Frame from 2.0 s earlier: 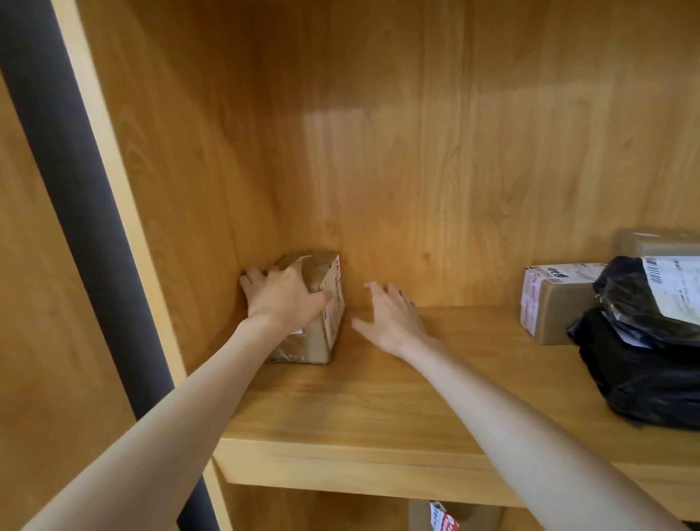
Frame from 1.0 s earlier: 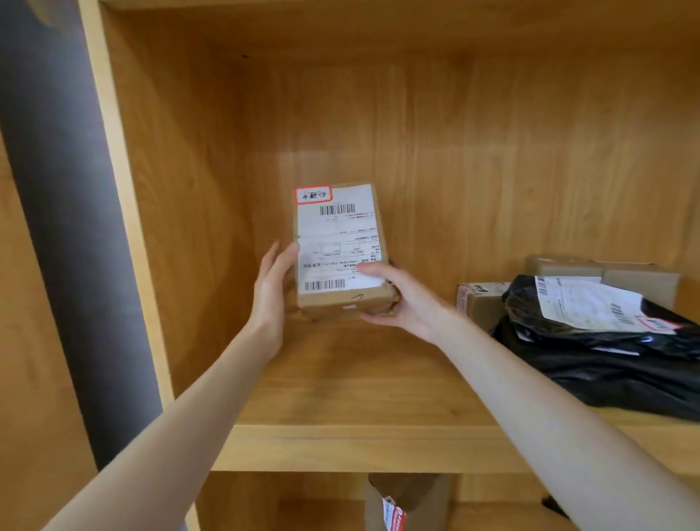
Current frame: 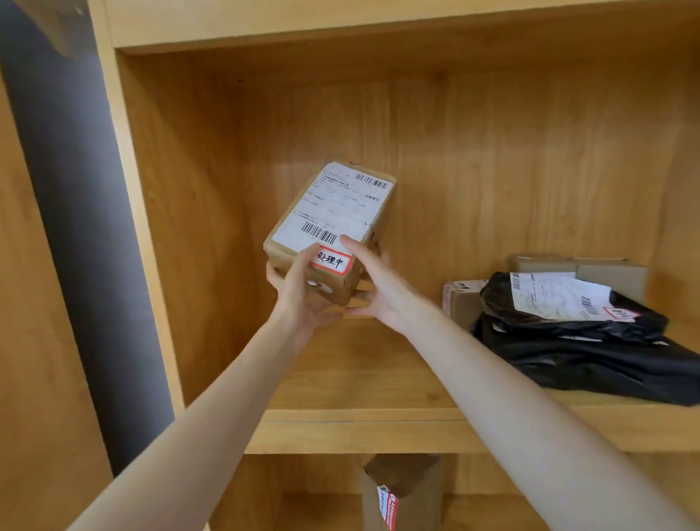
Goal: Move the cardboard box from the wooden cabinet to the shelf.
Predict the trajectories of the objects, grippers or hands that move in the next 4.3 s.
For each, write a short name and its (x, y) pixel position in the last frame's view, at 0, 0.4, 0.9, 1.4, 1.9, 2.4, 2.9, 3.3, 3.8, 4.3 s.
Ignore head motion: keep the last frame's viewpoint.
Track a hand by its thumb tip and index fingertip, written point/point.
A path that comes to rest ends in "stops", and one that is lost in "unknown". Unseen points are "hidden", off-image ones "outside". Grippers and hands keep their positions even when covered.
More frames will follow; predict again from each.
cardboard box with red-bordered 处理中 sticker: (330, 230) (348, 249) (386, 266) (534, 251) outside outside outside outside outside outside
left hand: (326, 248)/(289, 253) (333, 254)/(317, 251) (372, 277)/(358, 264) (529, 268)/(490, 244) outside outside outside outside outside outside
right hand: (335, 244)/(356, 239) (368, 265)/(381, 244) (405, 276)/(411, 264) (565, 264)/(565, 255) outside outside outside outside outside outside

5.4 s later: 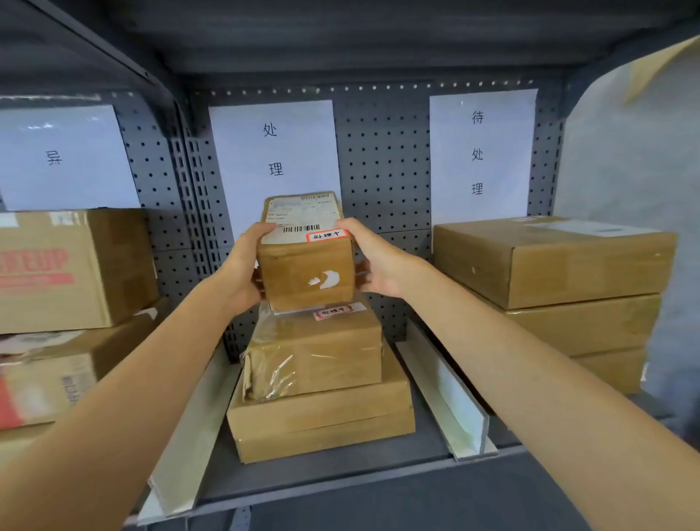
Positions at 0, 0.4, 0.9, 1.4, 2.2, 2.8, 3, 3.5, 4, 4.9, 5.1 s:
cardboard box with red-bordered 处理中 sticker: (306, 254) (304, 276) (307, 274) (284, 286) hidden hidden hidden hidden hidden hidden hidden
left hand: (279, 227)/(290, 240) (286, 247)/(283, 263) (274, 233)/(269, 253) (194, 281)/(171, 241) unknown
right hand: (336, 224)/(330, 249) (326, 243)/(327, 268) (330, 229)/(328, 252) (293, 260)/(300, 216) outside unknown

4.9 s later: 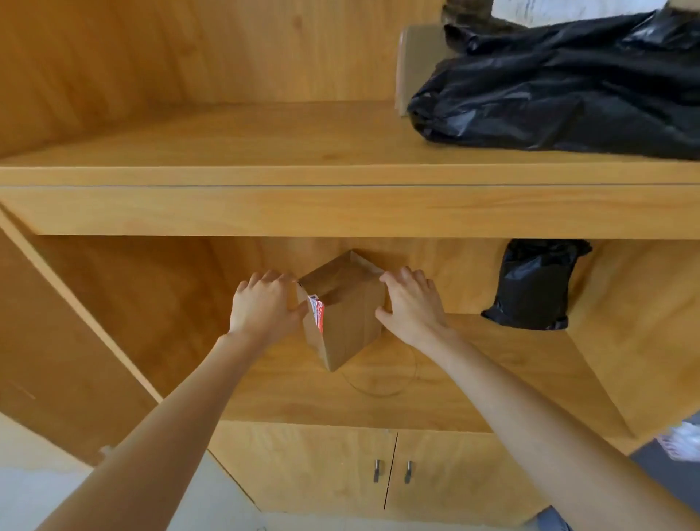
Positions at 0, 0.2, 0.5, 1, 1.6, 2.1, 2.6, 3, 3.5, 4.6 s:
dented cardboard box with 异常 sticker: (342, 309) (342, 309) (340, 310) (344, 312) (374, 316) (428, 403) (438, 435) (478, 281) (479, 197) hidden
left hand: (307, 298)/(295, 272) (305, 305)/(295, 282) (306, 294)/(297, 279) (327, 289)/(319, 290) (362, 308)/(357, 287) (449, 419)/(429, 390) (320, 491)/(355, 480) (11, 385)/(244, 323) unknown
right hand: (377, 302)/(382, 272) (368, 314)/(376, 285) (353, 299)/(371, 286) (347, 291)/(356, 300) (349, 282)/(382, 305) (445, 388)/(490, 395) outside/(635, 485) unknown

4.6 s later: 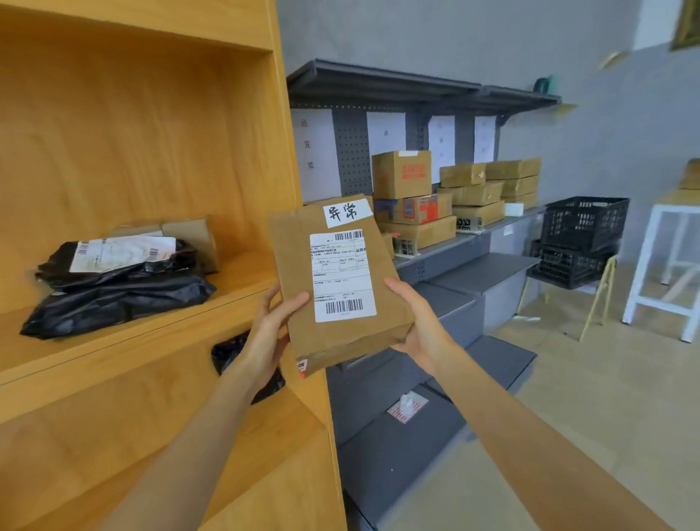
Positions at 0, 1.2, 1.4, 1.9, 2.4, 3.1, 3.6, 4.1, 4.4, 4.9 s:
dented cardboard box with 异常 sticker: (339, 282) (473, 207) (467, 200) (431, 170) (406, 136) (380, 136) (383, 136) stops
left hand: (310, 297)/(292, 280) (483, 196)/(465, 196) (479, 186)/(465, 188) (464, 152)/(466, 156) (442, 119)/(445, 126) (421, 130)/(410, 131) (425, 131)/(410, 129) (433, 156)/(418, 147) (433, 176)/(418, 166) (443, 240)/(421, 227)
right hand: (382, 281)/(378, 282) (521, 188)/(509, 198) (517, 178)/(504, 190) (491, 150)/(480, 158) (468, 120)/(449, 128) (429, 138)/(422, 131) (438, 134)/(432, 126) (446, 150)/(446, 135) (436, 173)/(430, 157) (428, 234)/(414, 213)

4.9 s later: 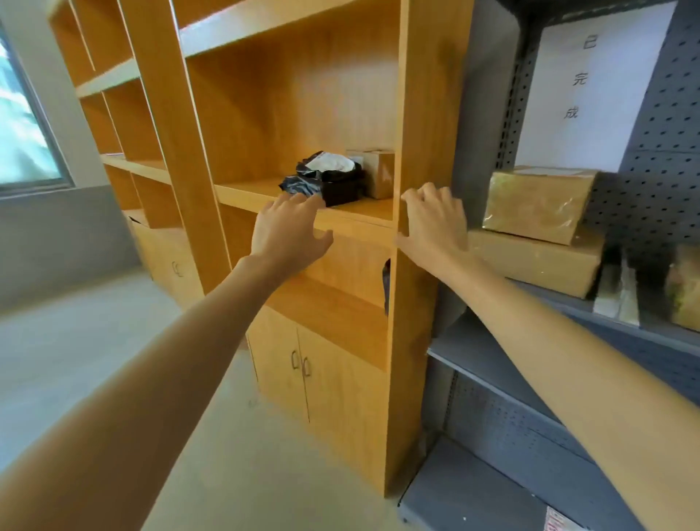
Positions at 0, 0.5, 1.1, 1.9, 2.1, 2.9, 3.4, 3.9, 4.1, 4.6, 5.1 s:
small cardboard box with 已完成 sticker: (378, 174) (378, 174) (378, 174) (378, 174) (378, 174) (380, 174) (368, 129) (333, 136) (317, 122) (294, 137) (313, 140)
left hand: (336, 226)/(324, 199) (265, 222)/(260, 204) (256, 204)/(257, 190) (287, 173)/(292, 161) (310, 162)/(314, 150) (373, 157)/(385, 138) (354, 134)/(366, 116) (329, 123)/(338, 133) (310, 121)/(319, 123) (278, 147)/(299, 139) (291, 148)/(319, 144)
right hand: (395, 227)/(405, 195) (312, 229)/(321, 204) (301, 216)/(310, 198) (325, 186)/(337, 168) (346, 176)/(358, 158) (374, 168)/(412, 145) (367, 146)/(381, 105) (337, 161)/(325, 119) (308, 161)/(336, 113) (275, 153)/(318, 144) (317, 148)/(347, 153)

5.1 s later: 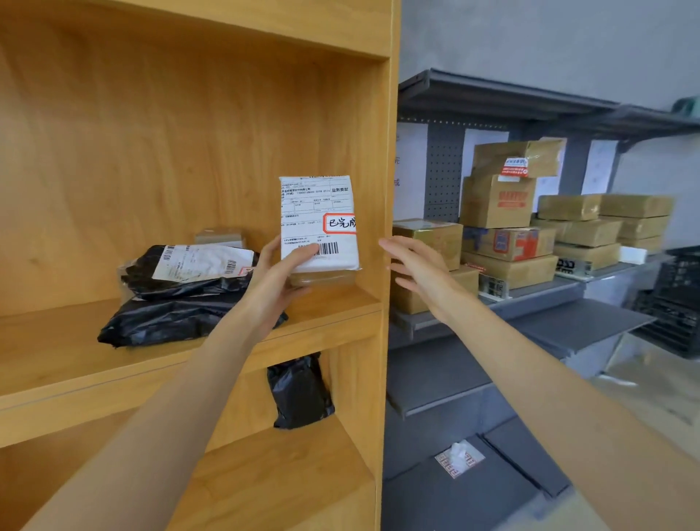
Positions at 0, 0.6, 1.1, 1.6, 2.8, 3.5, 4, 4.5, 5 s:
small cardboard box with 已完成 sticker: (319, 229) (481, 225) (495, 216) (442, 196) (408, 212) stops
left hand: (315, 249)/(299, 233) (494, 238)/(457, 229) (512, 219)/(475, 221) (454, 182)/(428, 193) (413, 193)/(387, 211) (425, 196)/(409, 185) (465, 234)/(448, 220) (441, 288)/(413, 266) (252, 366)/(204, 339)
right hand: (376, 240)/(386, 238) (551, 237)/(550, 235) (564, 231)/(557, 228) (501, 195)/(495, 193) (438, 193)/(433, 192) (454, 198)/(451, 183) (494, 232)/(487, 213) (489, 268)/(475, 242) (381, 314)/(371, 278)

